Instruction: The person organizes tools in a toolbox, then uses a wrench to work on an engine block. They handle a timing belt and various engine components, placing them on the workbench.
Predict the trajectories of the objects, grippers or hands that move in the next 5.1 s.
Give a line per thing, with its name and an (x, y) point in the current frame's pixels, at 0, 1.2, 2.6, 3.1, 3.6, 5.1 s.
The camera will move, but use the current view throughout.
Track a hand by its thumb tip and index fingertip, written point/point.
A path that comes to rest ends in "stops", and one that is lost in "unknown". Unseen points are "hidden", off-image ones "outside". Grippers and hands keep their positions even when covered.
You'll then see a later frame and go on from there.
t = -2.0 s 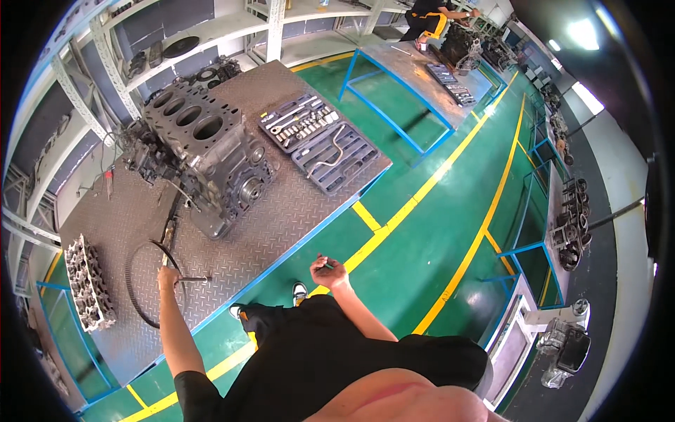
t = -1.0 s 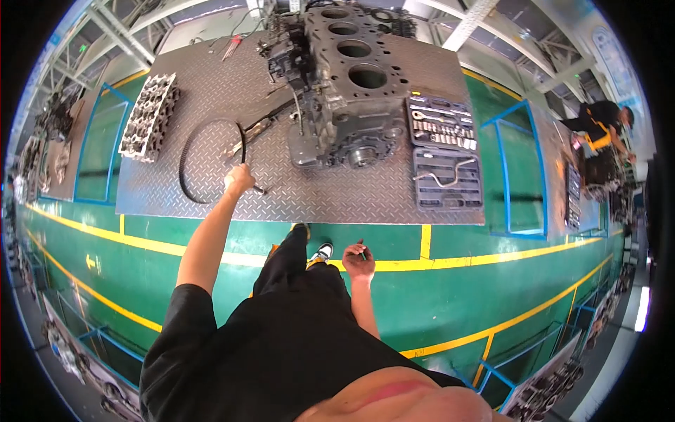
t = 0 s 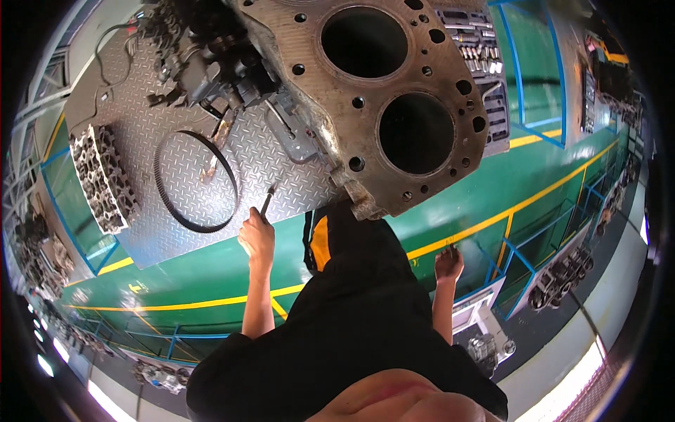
L-shaped steel wrench handle: (266, 205) (258, 211) (249, 183) (250, 182) (255, 185) hidden
steel socket: hidden (434, 238) (466, 253) (460, 250) (455, 251) (454, 245)
left hand: (260, 216)/(256, 218) (252, 215)/(248, 217) (240, 181)/(229, 171) (239, 184)/(227, 175) (244, 180)/(233, 169) (264, 179)/(256, 171)
right hand: (457, 250)/(454, 245) (437, 239)/(434, 233) (468, 257)/(468, 252) (462, 254)/(463, 249) (458, 254)/(459, 249) (458, 244)/(459, 241)

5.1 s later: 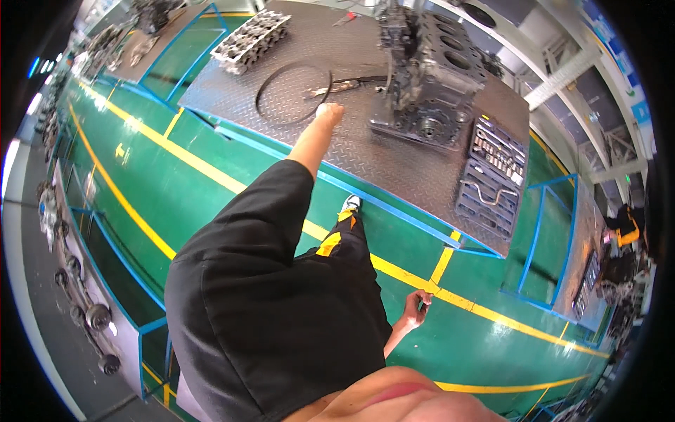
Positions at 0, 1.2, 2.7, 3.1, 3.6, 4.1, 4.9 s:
L-shaped steel wrench handle: hidden (326, 126) (323, 120) (318, 115) hidden hidden hidden
steel socket: (426, 299) (427, 299) (415, 296) (413, 296) (406, 310) hidden hidden
left hand: (337, 120)/(336, 115) (321, 118)/(322, 114) (321, 115)/(317, 111) (313, 110)/(312, 105) (350, 142)/(358, 137) (383, 162)/(389, 163) (366, 148)/(367, 147)
right hand: (430, 300)/(433, 295) (430, 302)/(434, 296) (418, 297)/(424, 292) (415, 296)/(421, 291) (406, 316)/(411, 312) (275, 282)/(280, 276) (331, 315)/(335, 313)

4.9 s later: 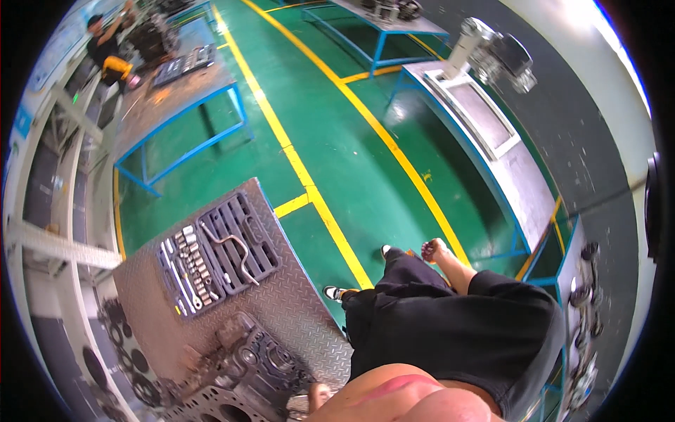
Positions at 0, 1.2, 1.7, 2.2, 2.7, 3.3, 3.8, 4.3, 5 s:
L-shaped steel wrench handle: hidden (333, 202) (309, 161) (279, 108) (248, 78) (231, 74) (222, 49) (188, 31) (146, 77)
steel socket: hidden (344, 175) (322, 136) (296, 79) (267, 66) (248, 63) (250, 42) (221, 24) hidden
left hand: (315, 358)/(310, 357) (338, 205)/(332, 205) (317, 157)/(309, 162) (278, 118)/(273, 129) (235, 80)/(236, 83) (207, 85)/(208, 90) (202, 52)/(201, 57) (179, 28)/(168, 29) (131, 71)/(121, 78)
right hand: (428, 243)/(425, 243) (333, 158)/(327, 166) (318, 142)/(323, 145) (287, 81)/(290, 86) (261, 63)/(265, 66) (240, 63)/(245, 65) (244, 41)/(248, 44) (218, 21)/(219, 26) (181, 65)/(184, 70)

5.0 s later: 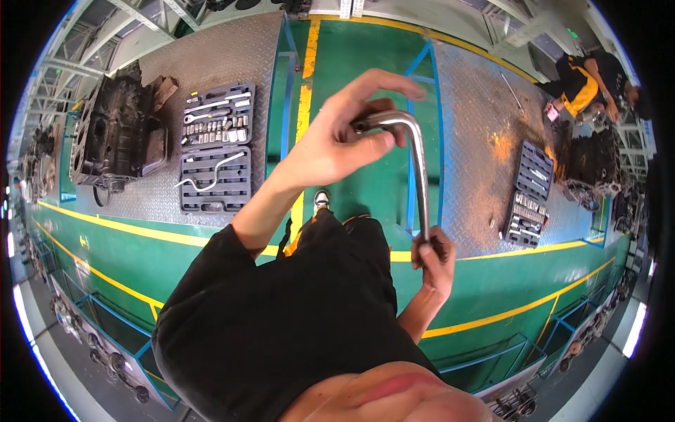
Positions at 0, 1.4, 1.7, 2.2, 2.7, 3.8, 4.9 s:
L-shaped steel wrench handle: (419, 166) (474, 186) (429, 142) (430, 158) (396, 107) (382, 129) (420, 140)
left hand: (397, 139)/(416, 95) (228, 151)/(237, 140) (257, 105)/(271, 93) (227, 194)/(234, 186) (281, 119)/(288, 117) (347, 136)/(340, 133) (330, 130)/(325, 112)
right hand: (422, 245)/(418, 241) (444, 173)/(441, 187) (414, 142)/(420, 157) (423, 172)/(414, 184) (403, 140)/(397, 152) (431, 147)/(426, 141) (480, 152)/(504, 165)

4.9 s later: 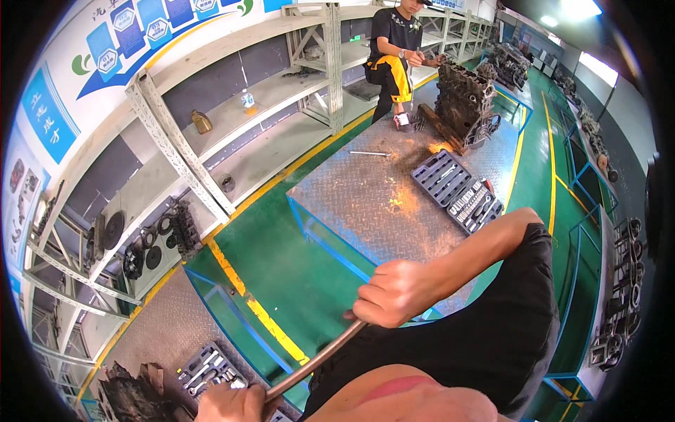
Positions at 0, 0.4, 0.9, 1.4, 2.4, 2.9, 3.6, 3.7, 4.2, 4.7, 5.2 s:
L-shaped steel wrench handle: (314, 362) (314, 383) (243, 356) (243, 328) (228, 303) (220, 323) (231, 319) (233, 341) (210, 415) (264, 407) outside
steel socket: hidden hidden (374, 267) (351, 281) (341, 273) (345, 286) (287, 264) (252, 269) (240, 309) (244, 278) (235, 313)
left hand: (268, 399)/(256, 393) (246, 421)/(235, 416) (224, 388)/(248, 390) (227, 371)/(260, 367) (211, 344)/(267, 305) (209, 340)/(271, 305) (268, 356)/(278, 352) (267, 375)/(279, 372) (258, 411)/(265, 394) (281, 402)/(293, 408) (279, 413)/(288, 414)
right hand: (359, 315)/(383, 302) (383, 267)/(401, 261) (361, 269)/(370, 278) (340, 272)/(340, 274) (330, 276)/(335, 280) (339, 271)/(340, 285) (278, 240)/(276, 262) (243, 246)/(242, 269) (226, 298)/(234, 313) (234, 277)/(240, 281) (227, 313)/(230, 316)

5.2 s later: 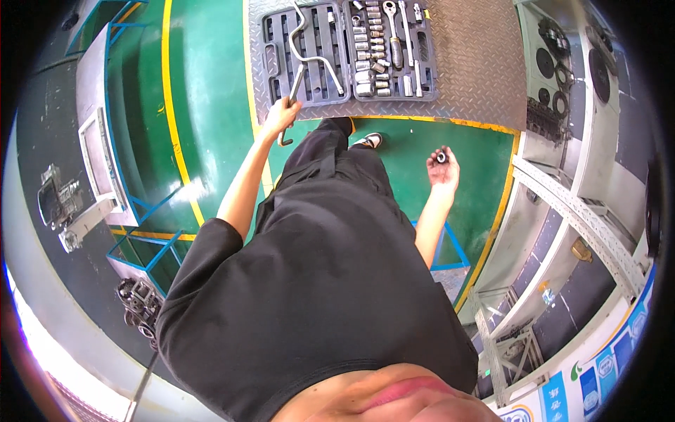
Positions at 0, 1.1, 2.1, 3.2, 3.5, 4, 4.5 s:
L-shaped steel wrench handle: (293, 95) (290, 62) hidden (294, 70) stops
steel socket: (441, 157) hidden (504, 152) (518, 6) outside outside (455, 26)
left hand: (301, 103)/(294, 110) (298, 81)/(286, 78) (337, 197)/(336, 196) (360, 85)/(332, 90) (351, 96)/(328, 101) (355, 115)/(334, 111) (350, 93)/(326, 90)
right hand: (449, 148)/(443, 148) (448, 63)/(447, 63) (505, 138)/(501, 133) outside/(525, 4) outside outside (444, 20)/(442, 22)

